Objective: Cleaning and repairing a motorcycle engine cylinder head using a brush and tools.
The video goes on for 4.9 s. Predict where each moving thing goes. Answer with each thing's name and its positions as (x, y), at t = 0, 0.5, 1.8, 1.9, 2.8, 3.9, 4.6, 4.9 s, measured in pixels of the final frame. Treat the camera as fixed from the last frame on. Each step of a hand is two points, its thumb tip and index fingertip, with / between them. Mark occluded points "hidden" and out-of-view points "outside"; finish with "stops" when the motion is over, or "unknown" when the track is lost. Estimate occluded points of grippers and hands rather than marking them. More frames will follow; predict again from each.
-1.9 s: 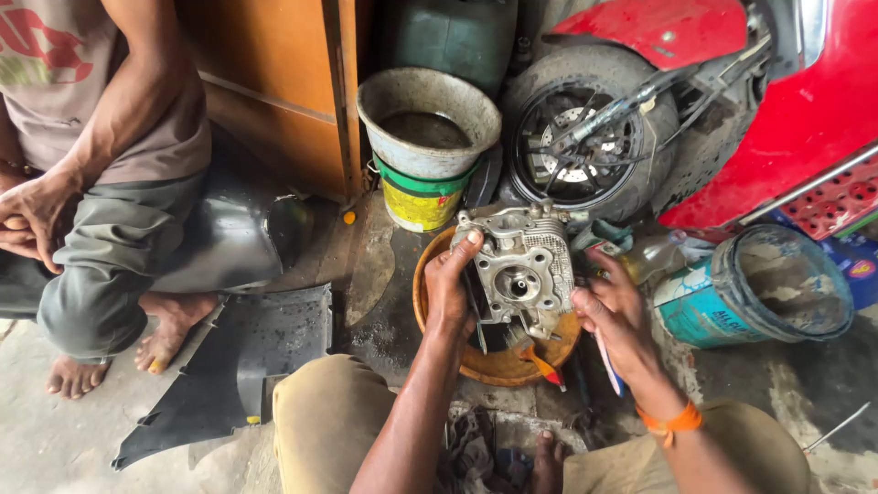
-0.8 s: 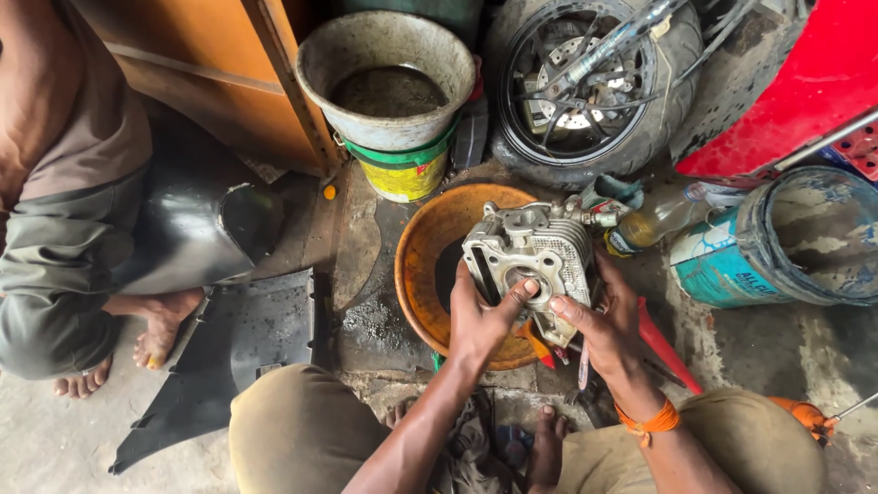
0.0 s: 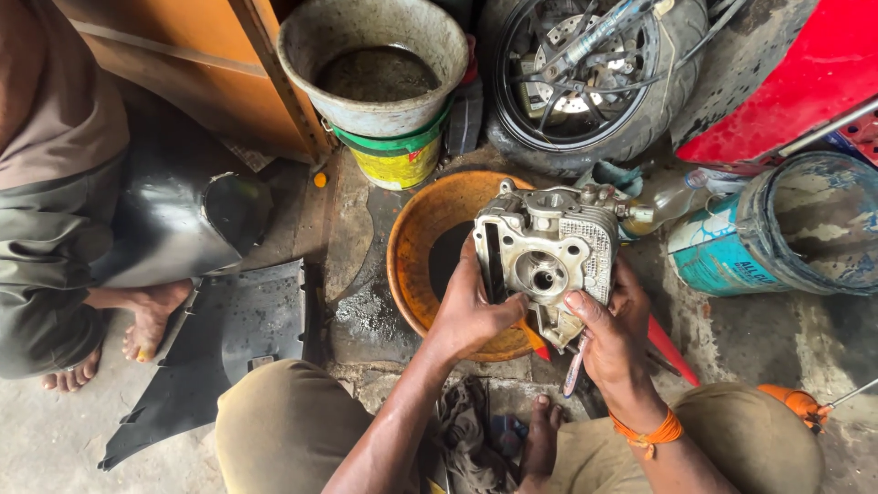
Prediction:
silver engine cylinder head: (545, 261) (543, 261) (451, 252) (453, 261) (459, 254) (436, 237) (452, 259) (453, 262)
blue and white toothbrush: (575, 364) (570, 362) (477, 322) (477, 320) (490, 304) (524, 344) stops
green hacksaw blade: (661, 362) (661, 362) (661, 362) (661, 362) (661, 362) hidden (748, 294) (817, 387)
left hand: (523, 298)/(500, 223) (518, 293)/(495, 222) (448, 257)/(431, 243) (454, 265)/(436, 257) (463, 254)/(444, 243) (430, 238)/(417, 233) (435, 250)/(428, 242) (400, 256)/(426, 249)
right hand: (572, 294)/(582, 249) (569, 298)/(583, 243) (513, 351)/(491, 313) (521, 344)/(495, 317) (501, 333)/(495, 328) (604, 319)/(608, 316) (842, 259)/(843, 254) (797, 320)/(776, 323)

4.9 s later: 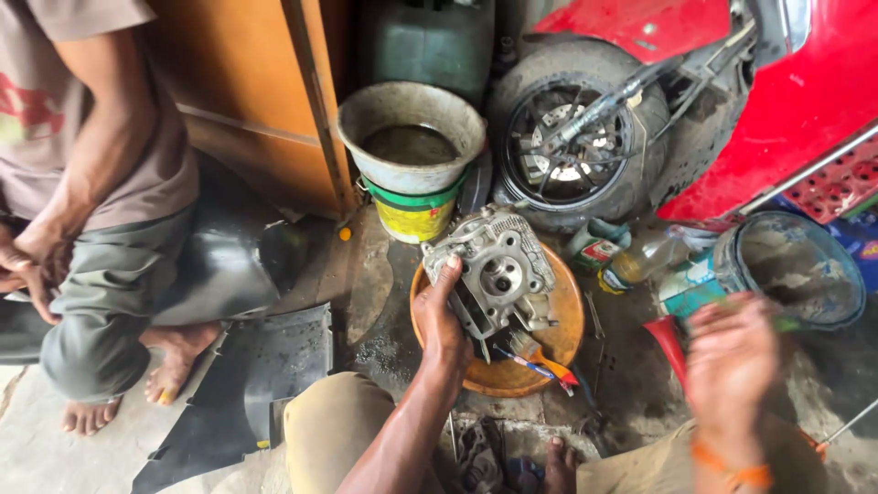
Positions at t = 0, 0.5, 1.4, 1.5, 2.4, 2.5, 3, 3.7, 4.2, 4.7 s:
silver engine cylinder head: (494, 272) (522, 306) (512, 332) (516, 325) (494, 304) (495, 304) (497, 304) (494, 307) (504, 308) (505, 313)
green hacksaw blade: (775, 322) (696, 348) (645, 274) (692, 297) (660, 426) (646, 427) (617, 429) (665, 385) (706, 329) (692, 346)
left hand: (454, 264)/(468, 264) (438, 311)/(488, 289) (432, 294)/(486, 284) (434, 293)/(487, 290) (441, 291)/(464, 302) (443, 290)/(464, 301) (449, 290)/(462, 299) (433, 286)/(471, 301) (448, 287)/(477, 305) (443, 287)/(481, 303)
right hand: (758, 311)/(744, 315) (657, 285)/(636, 263) (600, 224)/(562, 210) (648, 234)/(612, 212) (580, 339)/(575, 330) (571, 342)/(567, 332) (574, 352)/(569, 342) (551, 337)/(548, 318) (572, 326)/(566, 314) (563, 316)/(563, 305)

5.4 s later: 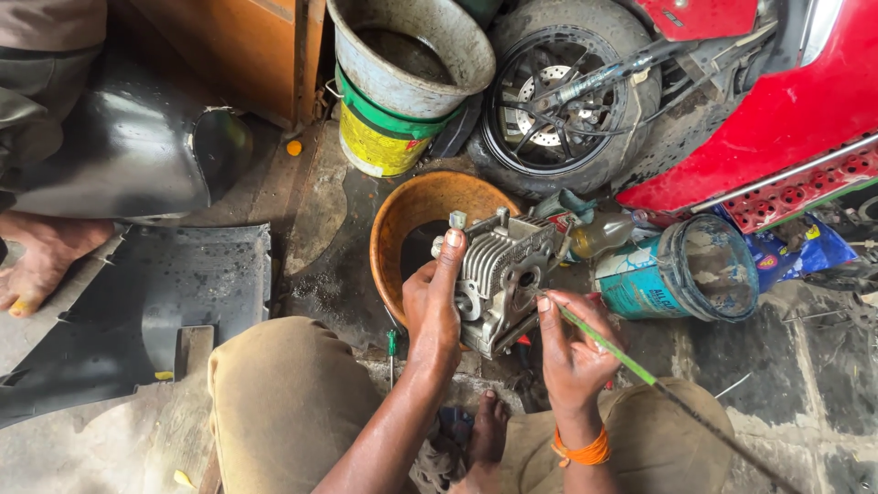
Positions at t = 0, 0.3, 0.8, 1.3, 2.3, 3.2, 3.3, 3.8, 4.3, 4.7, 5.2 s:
silver engine cylinder head: (505, 279) (504, 278) (501, 278) (500, 276) (499, 278) (501, 278) (500, 278) (498, 279) (511, 293) (511, 300) (509, 300)
green hacksaw blade: (665, 391) (653, 394) (650, 395) (637, 398) (631, 390) (633, 393) (632, 395) (629, 399) (717, 366) (710, 361) (701, 361)
right hand: (546, 303)/(556, 295) (546, 304)/(558, 296) (545, 302)/(558, 295) (543, 303)/(555, 294) (539, 302)/(546, 293) (540, 305)/(550, 297) (544, 304)/(552, 294) (536, 308)/(542, 303) (563, 325)/(566, 311) (557, 331)/(558, 315) (551, 333)/(552, 319)

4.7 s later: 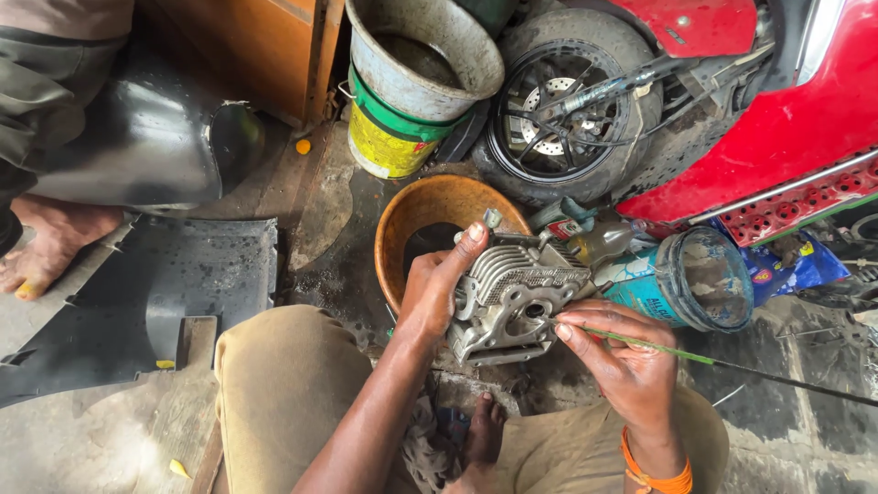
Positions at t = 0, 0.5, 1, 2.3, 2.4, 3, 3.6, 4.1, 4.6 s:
green hacksaw blade: (713, 362) (704, 362) (692, 363) (684, 358) (678, 364) (679, 357) (678, 354) stops
right hand: (563, 330)/(565, 314) (557, 332)/(559, 318) (554, 331)/(554, 318) (554, 325)/(551, 313) (550, 325)/(549, 312) (548, 319)/(548, 306) (541, 318)/(542, 305) stops

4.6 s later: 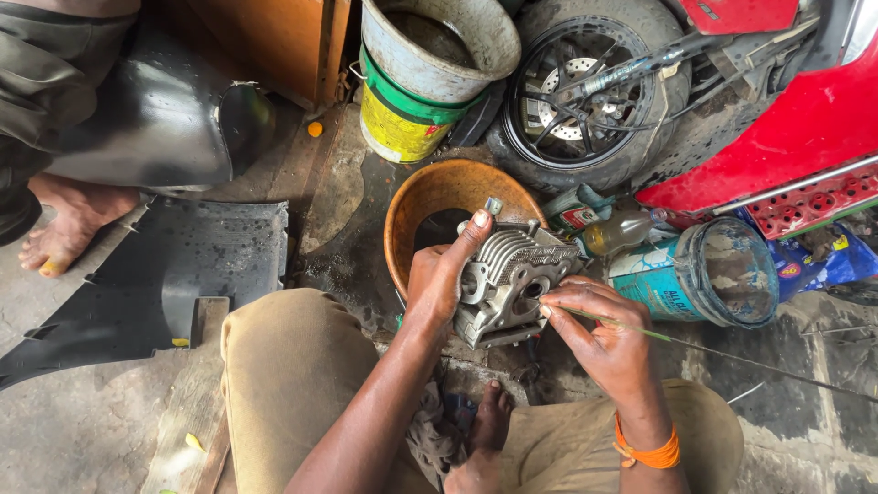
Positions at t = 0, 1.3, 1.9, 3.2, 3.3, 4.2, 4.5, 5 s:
silver engine cylinder head: (514, 281) (538, 279) (535, 281) (544, 283) (545, 283) (532, 268) (524, 262) (533, 276)
green hacksaw blade: (690, 344) (661, 398) (695, 368) (683, 377) (676, 378) (532, 394) (485, 393) (690, 402)
left hand: (480, 221)/(491, 264) (486, 231)/(491, 232) (506, 238)/(499, 235) (515, 243)/(513, 234) (515, 242)/(513, 235) (526, 250)/(491, 231) (504, 243)/(476, 232) (504, 239)/(494, 232)
right hand: (550, 310)/(549, 299) (621, 299)/(606, 274) (591, 302)/(600, 289) (581, 312)/(585, 303) (579, 312)/(582, 303) (543, 325)/(542, 311) (516, 321)/(523, 300) (672, 346)/(642, 296)

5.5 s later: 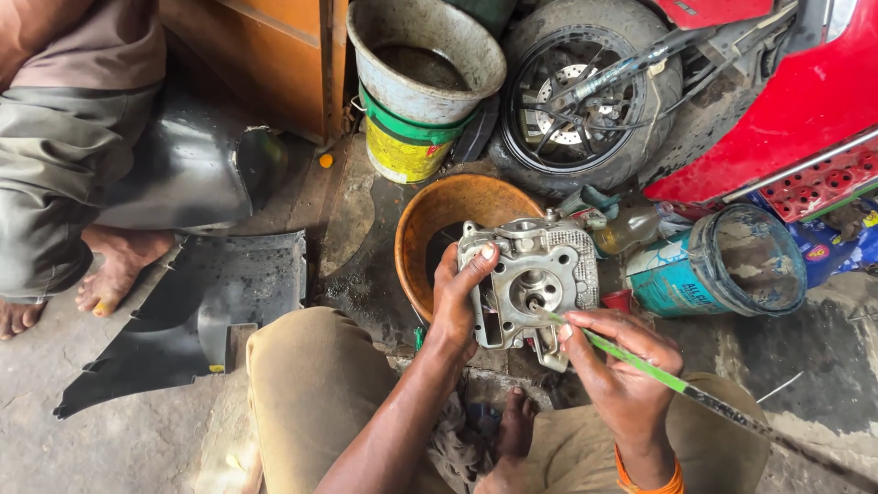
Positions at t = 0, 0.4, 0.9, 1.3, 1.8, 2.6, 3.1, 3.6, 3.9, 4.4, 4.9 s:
green hacksaw blade: (689, 391) (684, 395) (664, 399) (689, 400) (669, 407) (678, 389) (694, 400) (680, 413) (582, 353) (734, 367) (719, 409)
right hand: (569, 328)/(574, 313) (565, 328)/(569, 317) (560, 330)/(563, 320) (570, 332)/(575, 324) (563, 334)/(569, 323) (562, 330)/(568, 323) (580, 332)/(586, 318) (578, 362)/(554, 343) (540, 353)/(525, 326) (655, 346)/(630, 329) (618, 372)/(594, 346)

